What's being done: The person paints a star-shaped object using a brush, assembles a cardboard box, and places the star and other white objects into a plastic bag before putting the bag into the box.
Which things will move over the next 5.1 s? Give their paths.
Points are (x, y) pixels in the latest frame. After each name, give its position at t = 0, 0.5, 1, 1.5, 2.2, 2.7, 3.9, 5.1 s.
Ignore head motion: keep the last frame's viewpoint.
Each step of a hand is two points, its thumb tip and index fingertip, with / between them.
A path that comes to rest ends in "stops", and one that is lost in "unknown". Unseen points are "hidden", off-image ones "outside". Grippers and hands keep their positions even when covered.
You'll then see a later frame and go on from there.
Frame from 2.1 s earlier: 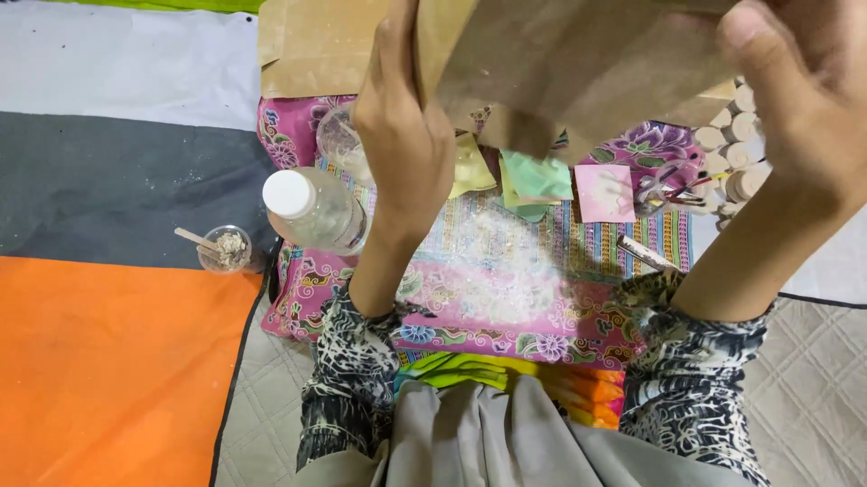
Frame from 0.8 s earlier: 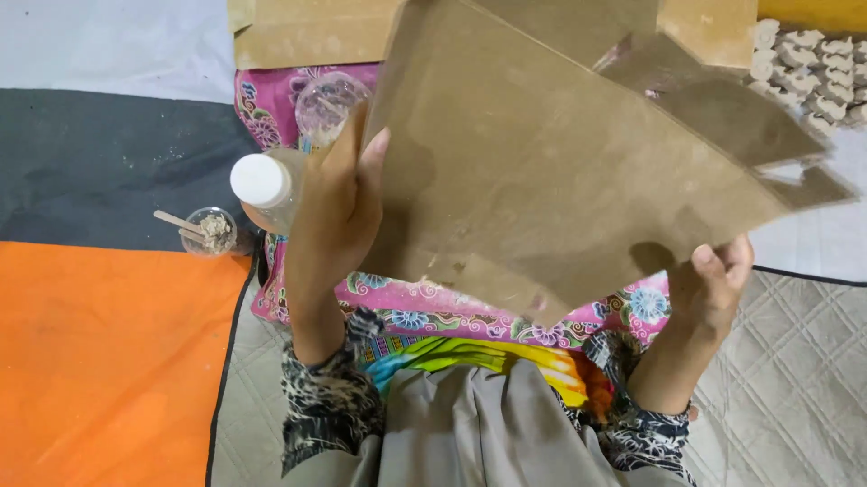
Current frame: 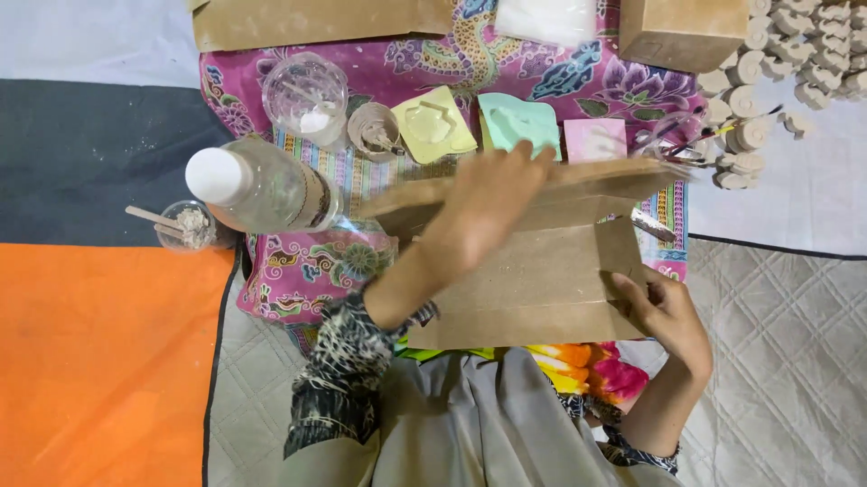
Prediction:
brown cardboard box with hinged lid: (528, 250) (524, 202) (510, 204) (500, 197) (502, 195) (507, 198) (509, 199) (517, 199)
left hand: (503, 186)/(536, 148) (545, 77)/(557, 89) (439, 209)/(431, 185) (400, 226)/(375, 212) (402, 229)/(410, 213) (396, 200)/(395, 197) (410, 206)/(409, 200) (415, 215)/(409, 192)
right hand: (617, 279)/(617, 300) (592, 260)/(604, 243) (577, 257)/(602, 244) (461, 302)/(445, 243) (412, 228)/(427, 215) (409, 241)/(429, 209) (418, 237)/(426, 224) (425, 217)/(428, 221)

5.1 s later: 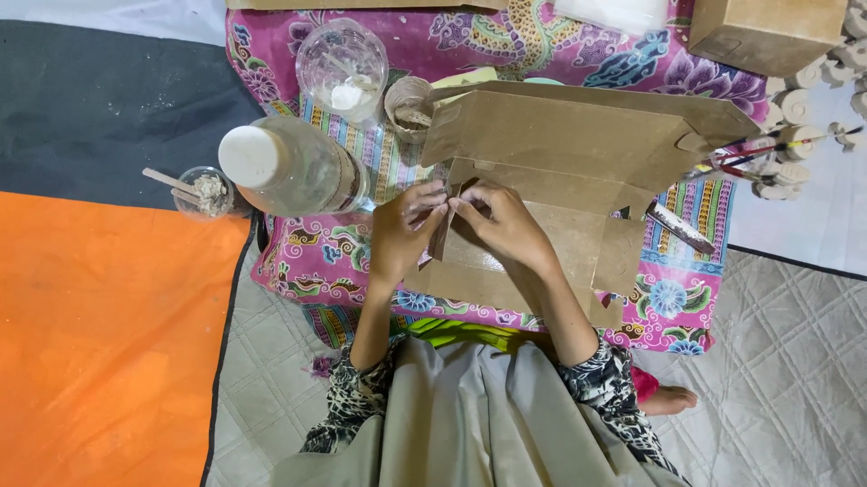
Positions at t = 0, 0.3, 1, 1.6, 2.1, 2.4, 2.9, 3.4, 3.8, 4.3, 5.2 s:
brown cardboard box with hinged lid: (555, 196) (554, 197) (555, 195) (550, 192) (550, 192) (551, 194) (553, 203) (554, 208) (534, 211) (541, 203) (540, 206)
left hand: (445, 205)/(441, 180) (443, 194)/(438, 177) (431, 187)/(435, 182) (434, 199)/(434, 189) (437, 200)/(437, 190) (439, 191)/(435, 193) (436, 202)/(439, 193) (437, 208)/(443, 198) (437, 206)/(429, 202) (577, 266)/(575, 245) (631, 267)/(608, 236)
right hand: (455, 207)/(456, 211) (449, 202)/(449, 216) (448, 209)/(447, 183) (458, 203)/(453, 205) (459, 198)/(445, 197) (463, 193)/(450, 192) (467, 188)/(453, 185) (464, 184)/(459, 184) (512, 187)/(533, 181) (605, 227)/(643, 217) (645, 213)/(641, 212)

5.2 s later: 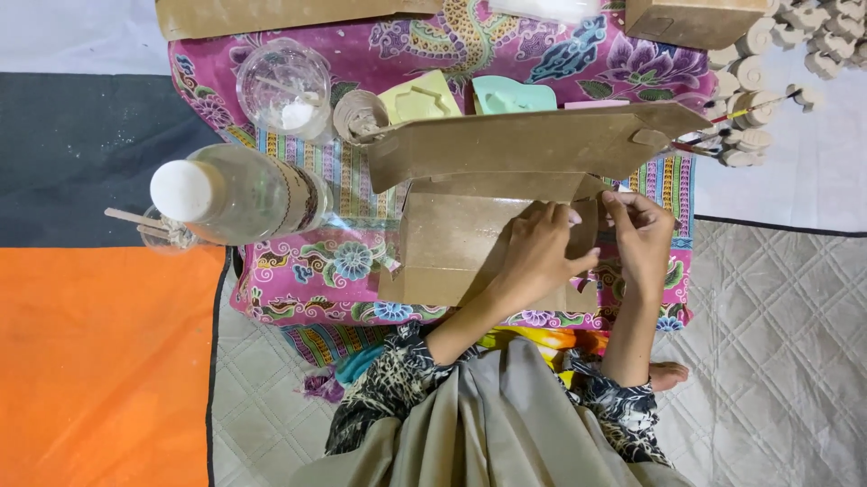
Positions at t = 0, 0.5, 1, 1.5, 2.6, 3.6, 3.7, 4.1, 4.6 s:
brown cardboard box with hinged lid: (504, 200) (500, 204) (501, 201) (499, 199) (499, 206) (496, 226) stops
left hand: (597, 252)/(573, 223) (569, 242)/(573, 231) (573, 239)/(576, 224) (584, 249)/(577, 227) (591, 238)/(575, 216) (585, 264)/(572, 241) (586, 263)/(570, 238) (582, 277)/(573, 243) (583, 263)/(577, 249)
right hand: (607, 196)/(603, 196) (599, 199)/(591, 204) (597, 197)/(590, 201) (600, 195)/(600, 188) (602, 201)/(595, 203) (597, 226)/(595, 224) (596, 224)/(594, 223) (596, 271)/(615, 259) (603, 279)/(616, 261)

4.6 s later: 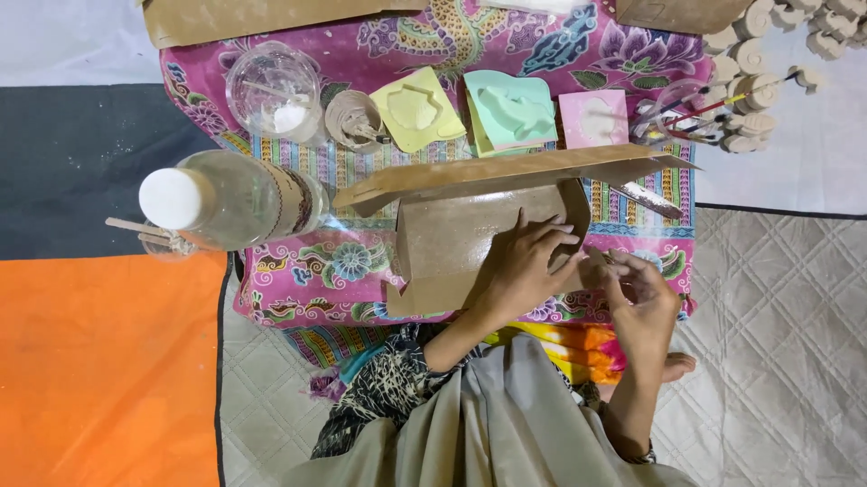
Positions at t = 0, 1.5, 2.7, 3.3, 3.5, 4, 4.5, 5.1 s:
left hand: (581, 258)/(575, 244) (556, 257)/(567, 251) (416, 286)/(409, 270) (401, 281)/(382, 258) (403, 280)/(387, 254) (399, 273)/(383, 255) (405, 260)/(389, 251) (404, 254)/(403, 249)
right hand: (602, 273)/(615, 255) (587, 242)/(604, 232) (458, 258)/(465, 254) (413, 265)/(410, 253) (418, 268)/(411, 242) (417, 262)/(408, 236) (415, 262)/(397, 244) (415, 265)/(399, 246)

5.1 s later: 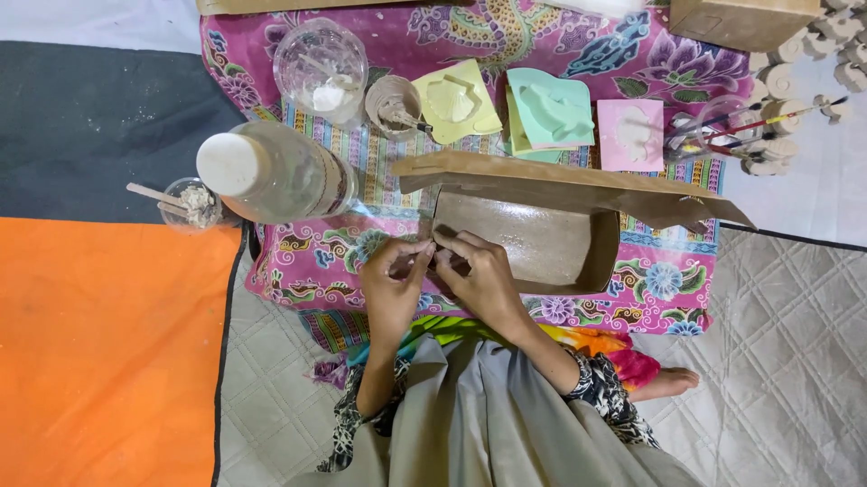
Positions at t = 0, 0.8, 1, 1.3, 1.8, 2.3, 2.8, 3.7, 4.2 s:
brown cardboard box with hinged lid: (528, 223) (522, 225) (522, 228) (518, 228) (519, 264) (520, 239) (533, 212) (520, 204) (521, 194)
left hand: (431, 247)/(431, 242) (443, 231)/(426, 218) (430, 234)/(428, 216) (446, 223)/(397, 177) (434, 219)/(426, 204) (451, 189)/(425, 196) (467, 192)/(442, 157) (482, 189)/(447, 140) (467, 192)/(426, 149)
right hand: (441, 259)/(427, 239) (603, 240)/(628, 223) (605, 241)/(622, 233) (606, 244)/(661, 214) (615, 248)/(610, 239) (609, 206)/(636, 200) (609, 207)/(626, 199) (581, 193)/(625, 148) (587, 191)/(682, 144)

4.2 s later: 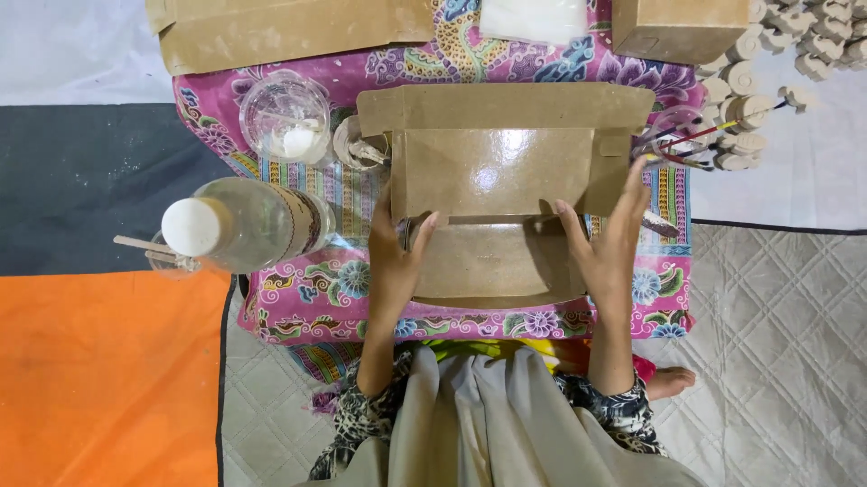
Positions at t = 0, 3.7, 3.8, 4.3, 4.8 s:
left hand: (437, 212)/(395, 173) (555, 25)/outside (545, 25)/outside (575, 36)/outside outside

